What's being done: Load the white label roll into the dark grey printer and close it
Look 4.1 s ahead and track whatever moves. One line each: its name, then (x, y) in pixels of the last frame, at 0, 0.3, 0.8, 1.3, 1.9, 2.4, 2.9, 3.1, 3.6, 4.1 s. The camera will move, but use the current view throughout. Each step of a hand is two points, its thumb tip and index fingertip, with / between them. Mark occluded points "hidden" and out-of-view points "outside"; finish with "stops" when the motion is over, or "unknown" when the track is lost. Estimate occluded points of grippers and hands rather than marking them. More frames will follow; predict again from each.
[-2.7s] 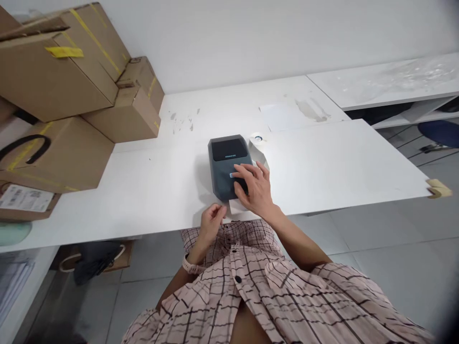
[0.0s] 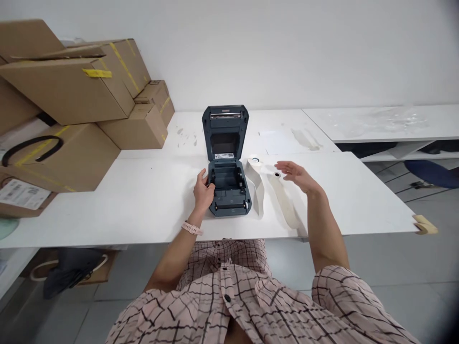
dark grey label printer: (227, 164) (227, 164) (227, 164) (227, 164) (227, 164) (227, 164) (229, 181) stops
white label roll: (255, 163) (255, 163) (242, 156) (226, 179) (226, 178) (226, 178) hidden hidden hidden hidden
left hand: (212, 184)/(205, 169) (212, 186)/(208, 170) (212, 186)/(207, 170) (213, 185)/(206, 170) (216, 182)/(208, 173) (226, 203)/(212, 186) (209, 203)/(198, 191) (216, 194)/(201, 183) (221, 202)/(209, 189) (231, 217)/(227, 229)
right hand: (280, 176)/(276, 164) (258, 170)/(254, 152) (241, 165)/(237, 143) (222, 188)/(209, 166) (221, 217)/(218, 199) (253, 105)/(244, 101) (245, 182)/(242, 167) (243, 192)/(249, 174) (244, 196)/(249, 179) (244, 195)/(248, 180)

